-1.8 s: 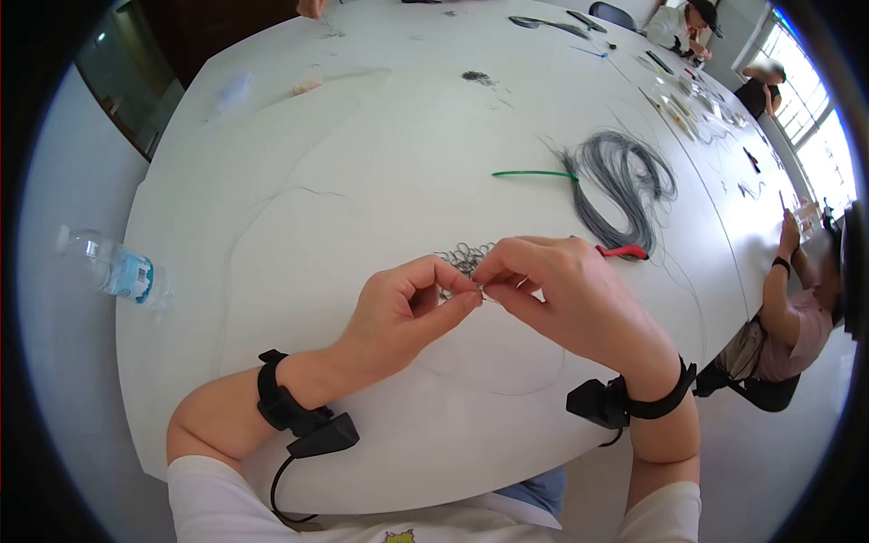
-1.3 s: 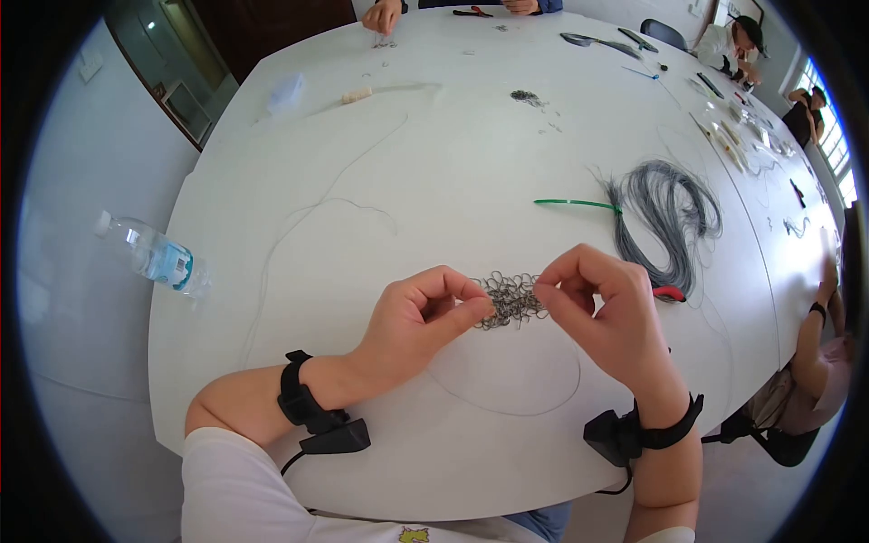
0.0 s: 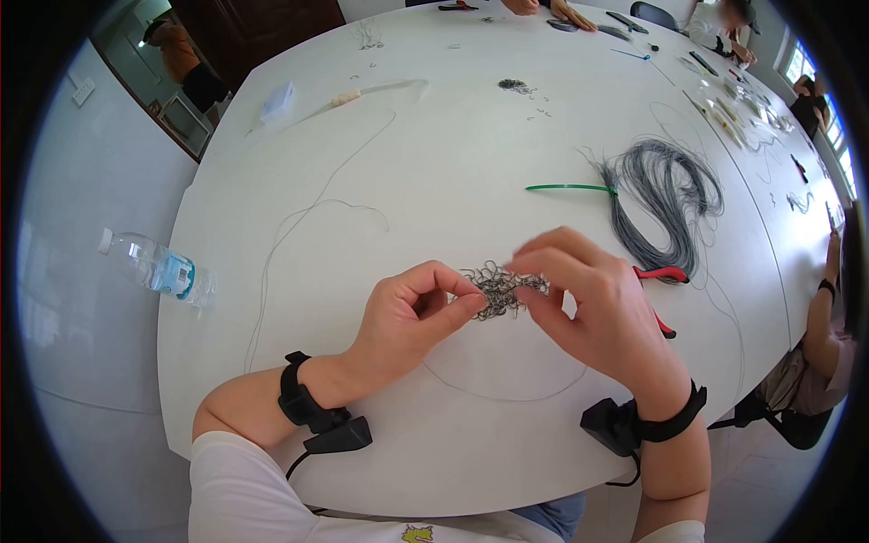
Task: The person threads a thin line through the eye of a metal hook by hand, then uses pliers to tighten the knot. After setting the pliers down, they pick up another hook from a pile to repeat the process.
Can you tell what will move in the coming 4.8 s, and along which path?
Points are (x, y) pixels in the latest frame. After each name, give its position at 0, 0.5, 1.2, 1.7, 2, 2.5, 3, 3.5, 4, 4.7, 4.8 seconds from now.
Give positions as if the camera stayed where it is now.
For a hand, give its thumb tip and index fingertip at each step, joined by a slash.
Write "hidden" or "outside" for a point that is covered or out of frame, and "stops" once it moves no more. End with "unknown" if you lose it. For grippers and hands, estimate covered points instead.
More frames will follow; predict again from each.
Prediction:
small metal fishing hook: (485, 297) (483, 299) (490, 298) (486, 301) (484, 297) (476, 295) (510, 251) (516, 246) (539, 299) (507, 247) (505, 242)
thin grey fishing line strand: (523, 400) (514, 397) (517, 396) (514, 390) (516, 389) (527, 389) (534, 248) (546, 250) (540, 277) (536, 250) (537, 248)
left hand: (473, 301)/(473, 299) (474, 301)/(471, 303) (478, 300)/(482, 293) (474, 305)/(467, 309) (476, 302)/(470, 302) (461, 300)/(457, 299) (492, 259)/(485, 260) (494, 243)/(490, 242) (519, 303)/(525, 300) (490, 249)/(481, 255) (486, 244)/(479, 252)
right hand: (530, 299)/(529, 287) (501, 307)/(511, 302) (507, 311)/(516, 303) (505, 314)/(515, 307) (505, 306)/(513, 297) (521, 288)/(519, 278) (516, 284)/(520, 286) (539, 290)/(558, 293) (549, 266)/(557, 262) (517, 294)/(529, 299) (517, 288)/(532, 295)

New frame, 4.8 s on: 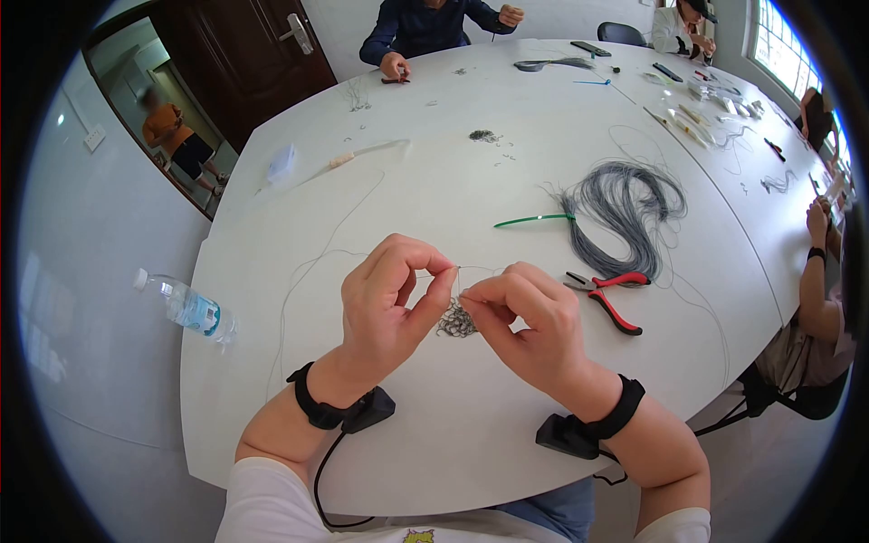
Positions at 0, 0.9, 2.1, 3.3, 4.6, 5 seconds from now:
small metal fishing hook: (456, 267) (486, 299) (464, 275) (483, 299) (472, 277) (472, 276)
thin grey fishing line strand: (481, 269) (479, 285) (478, 282) (477, 291) (477, 279) (481, 279)
left hand: (445, 270)/(437, 275) (473, 304)/(467, 298) (450, 280)/(447, 278) (470, 300)/(469, 299) (462, 282)/(455, 282) (461, 283)/(457, 272)
right hand: (472, 301)/(481, 304) (491, 285)/(497, 279) (475, 305)/(484, 305) (483, 290)/(490, 290) (482, 281)/(485, 293) (490, 278)/(494, 285)

